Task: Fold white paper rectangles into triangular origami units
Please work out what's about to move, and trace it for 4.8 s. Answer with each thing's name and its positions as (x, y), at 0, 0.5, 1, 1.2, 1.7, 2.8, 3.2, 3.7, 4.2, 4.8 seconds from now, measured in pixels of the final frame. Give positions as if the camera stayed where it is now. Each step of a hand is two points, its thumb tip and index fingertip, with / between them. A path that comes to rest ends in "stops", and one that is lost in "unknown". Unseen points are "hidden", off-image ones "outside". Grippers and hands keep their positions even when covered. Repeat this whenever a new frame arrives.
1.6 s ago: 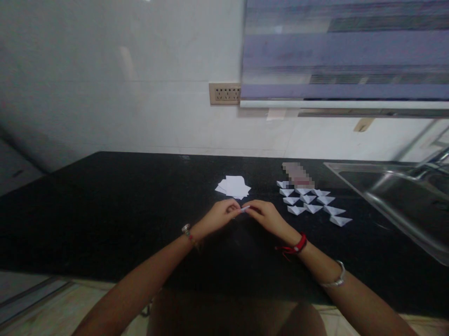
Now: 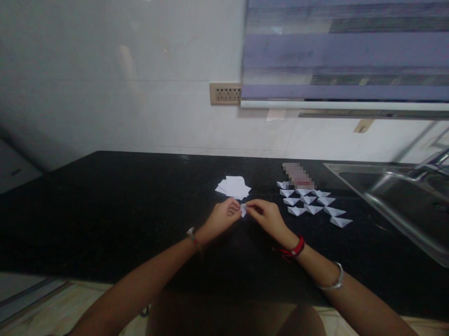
white folded paper triangle: (243, 210) (243, 204) (243, 207) (245, 206) (244, 209) (245, 199) (242, 202) (240, 198) (242, 203) (244, 207)
left hand: (243, 212)/(241, 210) (239, 210)/(240, 206) (244, 211)/(238, 206) (244, 207)/(241, 207) (243, 207)/(241, 211) (243, 208)/(240, 196) (240, 205)/(239, 201) (238, 201)/(236, 198) (242, 208)/(239, 202) (240, 209)/(240, 206)
right hand: (248, 209)/(244, 208) (251, 206)/(245, 207) (245, 210)/(246, 203) (249, 206)/(249, 205) (246, 208)/(245, 210) (255, 200)/(255, 201) (253, 202)/(254, 202) (250, 208)/(249, 199) (251, 209)/(243, 209) (247, 212)/(244, 207)

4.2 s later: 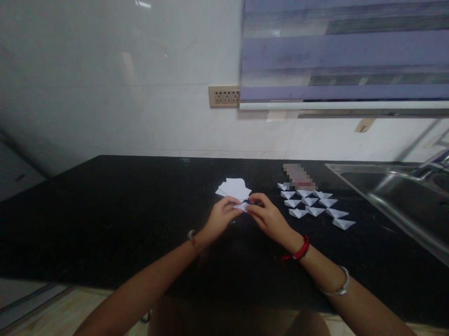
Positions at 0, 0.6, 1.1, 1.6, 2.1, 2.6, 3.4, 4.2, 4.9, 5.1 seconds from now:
white folded paper triangle: (243, 206) (244, 210) (245, 217) (242, 219) (245, 219) (244, 218) (291, 223) (320, 222) stops
left hand: (243, 211)/(239, 205) (241, 212)/(241, 209) (239, 219)/(240, 217) (239, 220)/(240, 219) (239, 220)/(241, 218) (239, 219)/(237, 215) (280, 219)/(280, 220) (309, 218)/(311, 218) (276, 214)/(278, 211) (230, 201)/(232, 198)
right hand: (251, 212)/(244, 212) (248, 215)/(244, 210) (248, 222)/(243, 214) (248, 224)/(245, 225) (250, 225)/(245, 214) (252, 221)/(247, 214) (302, 224)/(298, 224) (328, 220)/(325, 223) (314, 207)/(310, 207) (263, 205)/(263, 205)

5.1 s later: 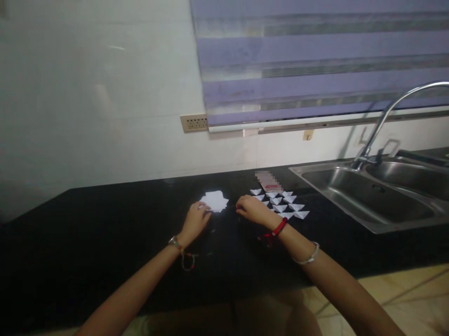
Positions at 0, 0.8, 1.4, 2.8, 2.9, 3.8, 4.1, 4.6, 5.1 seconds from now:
white paper sheet: (215, 201) (213, 204) (220, 211) (224, 227) stops
left hand: (210, 213)/(211, 210) (204, 215)/(206, 212) (202, 209)/(202, 201) (218, 234)/(222, 223) (219, 234)/(223, 222) (217, 235)/(224, 230) stops
right hand: (238, 211)/(238, 211) (221, 207)/(223, 211) (233, 204)/(232, 198) (236, 237)/(225, 234) (236, 237)/(225, 235) (237, 239)/(226, 239) (237, 239)/(226, 240) (232, 227)/(226, 228) unknown

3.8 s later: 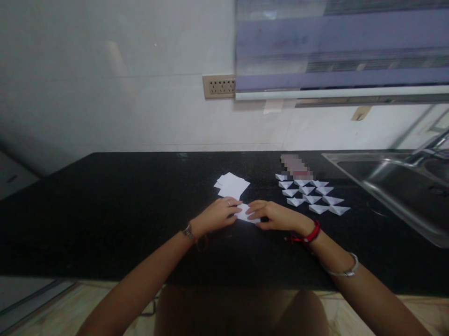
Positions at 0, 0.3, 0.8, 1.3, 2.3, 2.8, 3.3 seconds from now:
white paper sheet: (244, 213) (244, 212) (247, 214) (247, 213) (247, 216) (238, 204) (244, 207)
left hand: (237, 217)/(244, 213) (236, 217)/(242, 213) (237, 219)/(243, 214) (238, 218)/(242, 214) (239, 216)/(239, 211) (230, 202)/(230, 205) (235, 207)/(236, 204)
right hand: (259, 226)/(247, 224) (259, 226)/(246, 225) (254, 212)/(247, 212) unknown

